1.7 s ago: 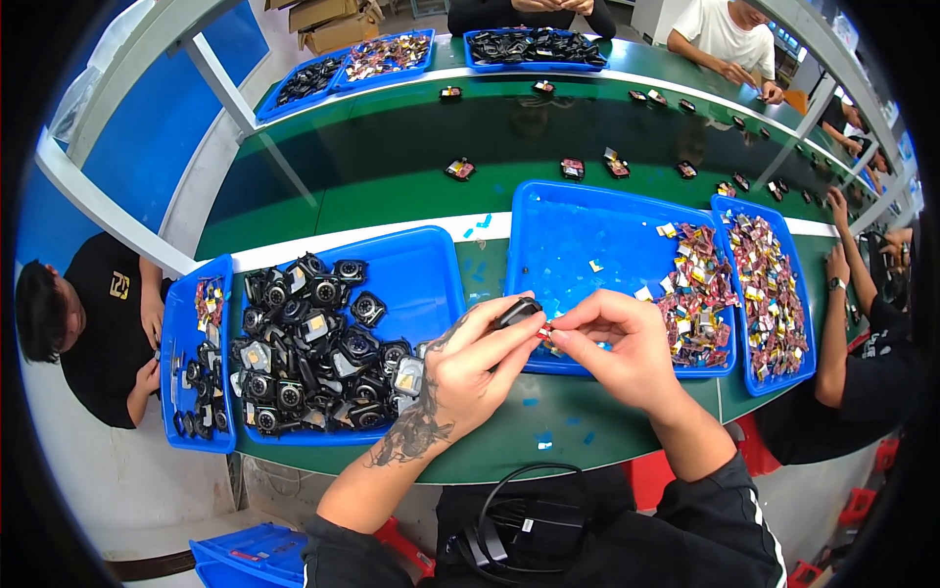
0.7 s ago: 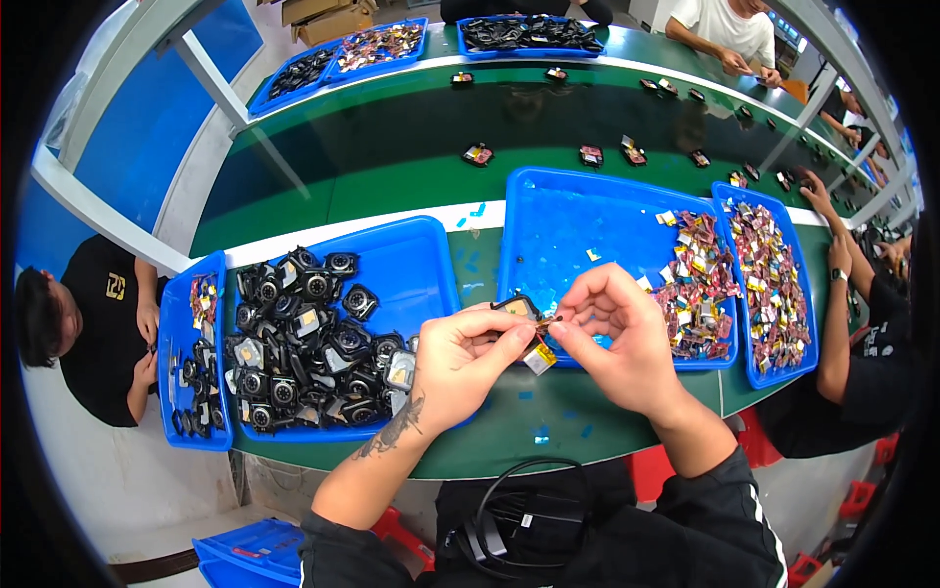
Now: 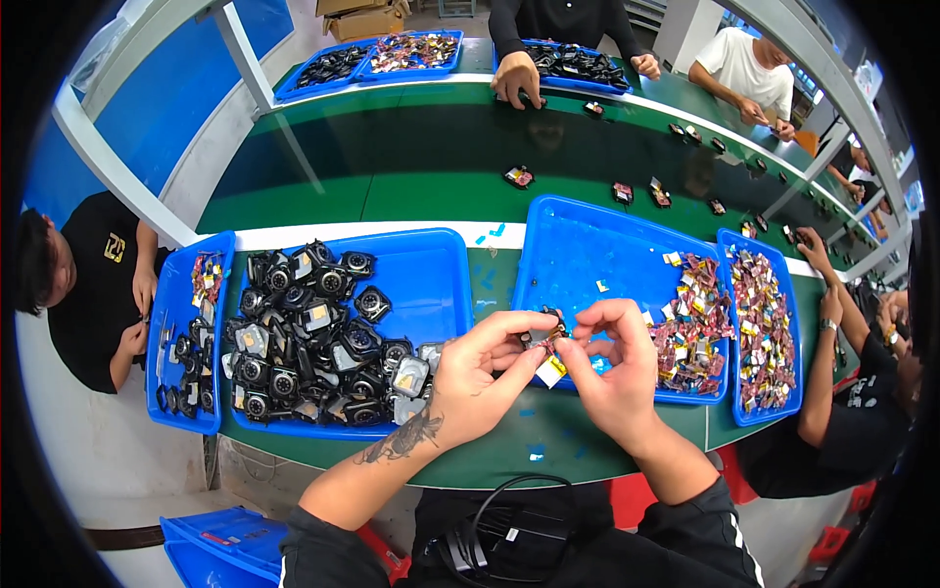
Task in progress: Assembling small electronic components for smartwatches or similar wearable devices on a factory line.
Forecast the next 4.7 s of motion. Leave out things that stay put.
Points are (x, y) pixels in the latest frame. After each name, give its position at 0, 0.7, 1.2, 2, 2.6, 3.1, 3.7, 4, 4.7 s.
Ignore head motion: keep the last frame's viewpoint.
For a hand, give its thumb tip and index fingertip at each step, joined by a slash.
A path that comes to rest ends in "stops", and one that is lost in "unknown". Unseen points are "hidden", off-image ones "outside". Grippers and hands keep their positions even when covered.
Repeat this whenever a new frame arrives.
black watch case with circuit board: (546, 329) (525, 248) (455, 189) (496, 188) stops
black watch case: hidden hidden hidden (394, 391) (360, 345) (525, 297) (528, 296) (532, 300) (520, 301)
black watch case: hidden hidden (319, 230) (335, 218) (389, 290) (393, 300) stops
red circuit board with battery: hidden hidden hidden hidden hidden hidden (641, 285) (616, 305) (557, 347)
left hand: (542, 352)/(549, 319) (437, 300)/(439, 261) (395, 312)/(388, 282) (389, 385)/(387, 367) (338, 350)/(353, 314) (528, 299)/(527, 277) (563, 346)/(570, 312) (572, 351)/(562, 332) (552, 332)/(553, 325)
right hand: (560, 339)/(582, 321) (535, 256)/(544, 226) (469, 194)/(484, 175) (349, 214)/(360, 193) (408, 301)/(396, 281) (690, 331)/(689, 319) (648, 298)/(653, 296) (573, 324)/(575, 318) (584, 325)/(578, 307)

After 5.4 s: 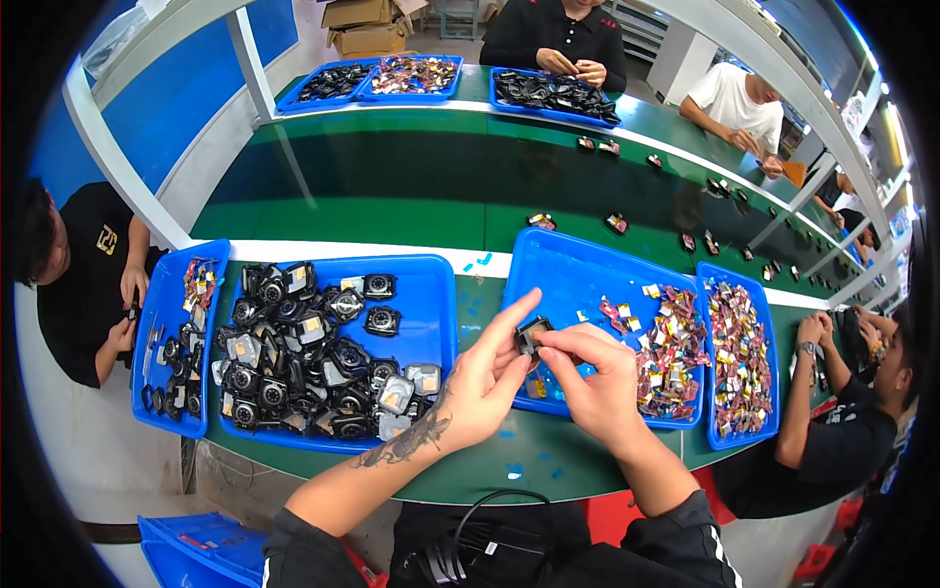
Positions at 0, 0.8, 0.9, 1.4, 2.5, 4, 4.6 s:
black watch case: (535, 335) (549, 341) (553, 342) (528, 325) (532, 356) (466, 219) (553, 226)
red circuit board with battery: (539, 379) (551, 377) (555, 380) (538, 361) (550, 378) (468, 223) (553, 226)
left hand: (526, 357)/(538, 308) (532, 370)/(544, 326) (531, 372)/(546, 328) (518, 345)/(509, 290) (527, 386)/(532, 379) (402, 344)/(399, 307) (411, 319)/(407, 294)
right hand: (546, 352)/(541, 335) (543, 357)/(547, 351) (547, 356)/(564, 354) (536, 380)/(547, 358) (549, 376)/(557, 353) (481, 223)/(494, 197) (625, 247)/(625, 240)

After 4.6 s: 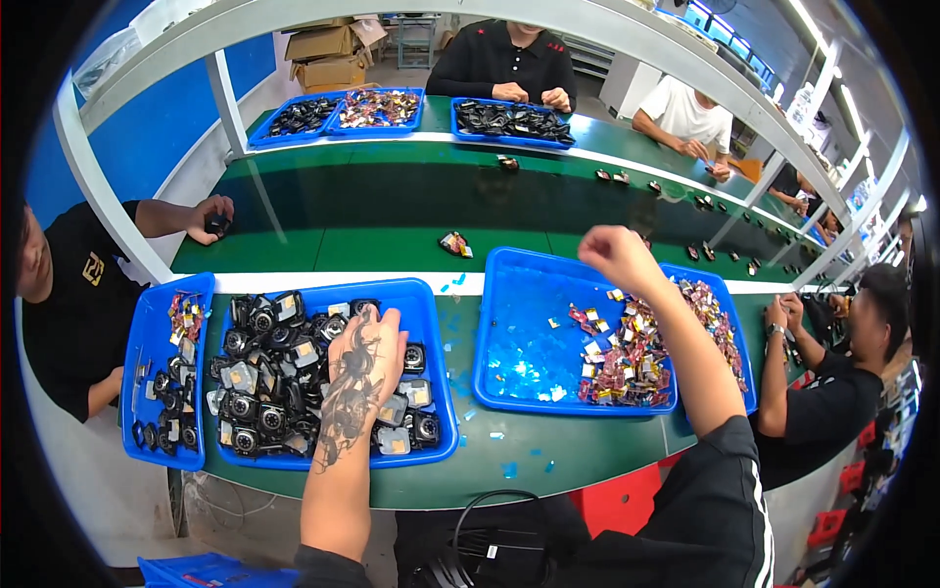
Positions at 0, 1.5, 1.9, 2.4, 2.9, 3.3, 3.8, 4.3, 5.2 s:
black watch case: (413, 357) (480, 370) (475, 364) (496, 377) (484, 380) (489, 346) (521, 351) (539, 349) (556, 350)
red circuit board with battery: hidden (547, 373) (528, 365) (546, 368) (524, 358) (559, 357) (533, 375) (551, 374) (564, 374)
left hand: (394, 343)/(389, 320) (526, 387)/(515, 377) (511, 384)/(509, 373) (507, 387)/(513, 377) (514, 382)/(511, 362) (480, 354)/(473, 329) (510, 372)/(512, 340) (517, 383)/(523, 342) (515, 379)/(521, 343)
right hand: (585, 259)/(585, 252) (528, 370)/(535, 364) (531, 375)/(527, 372) (520, 361)/(519, 367) (525, 372)/(518, 359) (549, 351)/(539, 341) (529, 373)/(527, 360) (532, 372)/(535, 364) (528, 370)/(562, 361)

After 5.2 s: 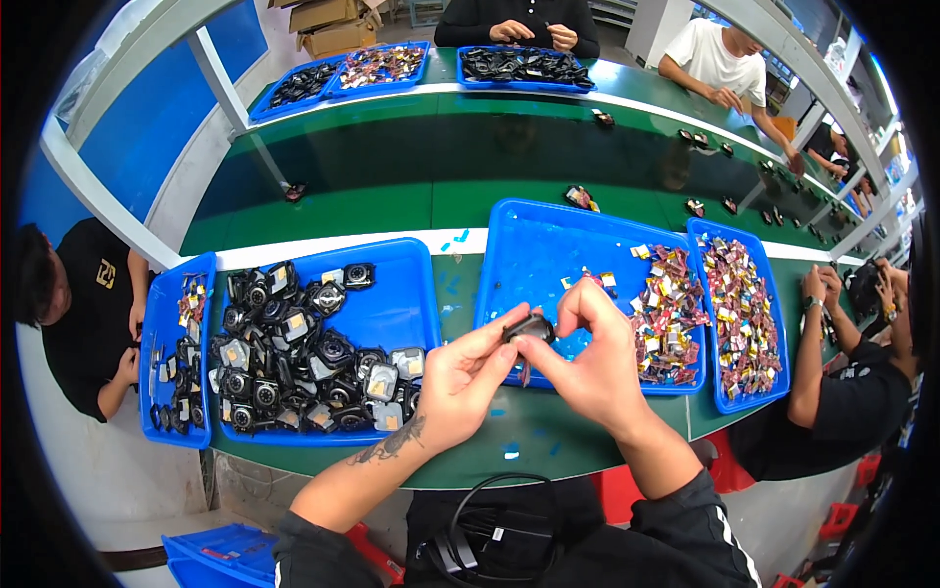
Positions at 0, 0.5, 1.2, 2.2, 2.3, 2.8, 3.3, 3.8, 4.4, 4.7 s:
black watch case: (529, 331) (472, 310) (499, 344) (476, 224) (472, 197) (596, 185) stops
black watch case: hidden hidden hidden hidden hidden hidden (430, 288) (422, 275) (487, 323) (491, 323)
red circuit board with battery: (526, 369) (504, 342) (519, 352) (484, 229) (476, 200) (601, 185) stops
red circuit board with battery: hidden hidden hidden hidden hidden hidden hidden (566, 292) (526, 344) (525, 340)
left hand: (512, 350)/(523, 308) (494, 342)/(513, 308) (513, 364)/(519, 354) (393, 298)/(392, 254) (378, 299)/(374, 257) (375, 298)/(373, 287) (425, 286)/(425, 276) (463, 305)/(468, 270) (516, 361)/(516, 342) (515, 359)/(518, 341)
right hand: (527, 340)/(566, 331) (531, 355)/(536, 336) (533, 365)/(538, 340) (510, 228)/(515, 193) (505, 208)/(512, 176) (553, 160)/(558, 158) (613, 296)/(626, 287) (608, 286)/(601, 279) (532, 345)/(542, 334) (537, 342)/(538, 338)

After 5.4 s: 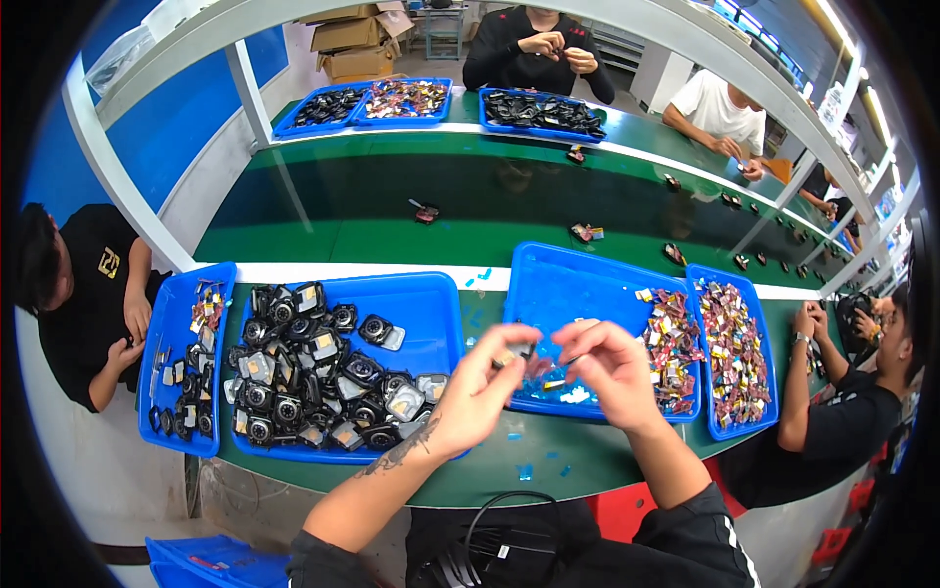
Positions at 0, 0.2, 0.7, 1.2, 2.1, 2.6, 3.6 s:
black watch case: (514, 353) (503, 335) (506, 351) (541, 353) (546, 362) (536, 339) (537, 356)
red circuit board with battery: (539, 366) (572, 368) (517, 379) (536, 396) (539, 389) (546, 360) (544, 374)
left hand: (537, 378)/(545, 351) (508, 353)/(504, 321) (506, 377)/(508, 334) (528, 379)/(536, 335) (529, 383)/(543, 344) (517, 356)/(518, 304) (536, 388)/(547, 358)
right hand: (574, 359)/(568, 348) (583, 350)/(575, 339) (523, 375)/(515, 361) (551, 375)/(549, 356) (552, 372)/(578, 369) (556, 377)/(562, 357) (551, 378)/(566, 354)

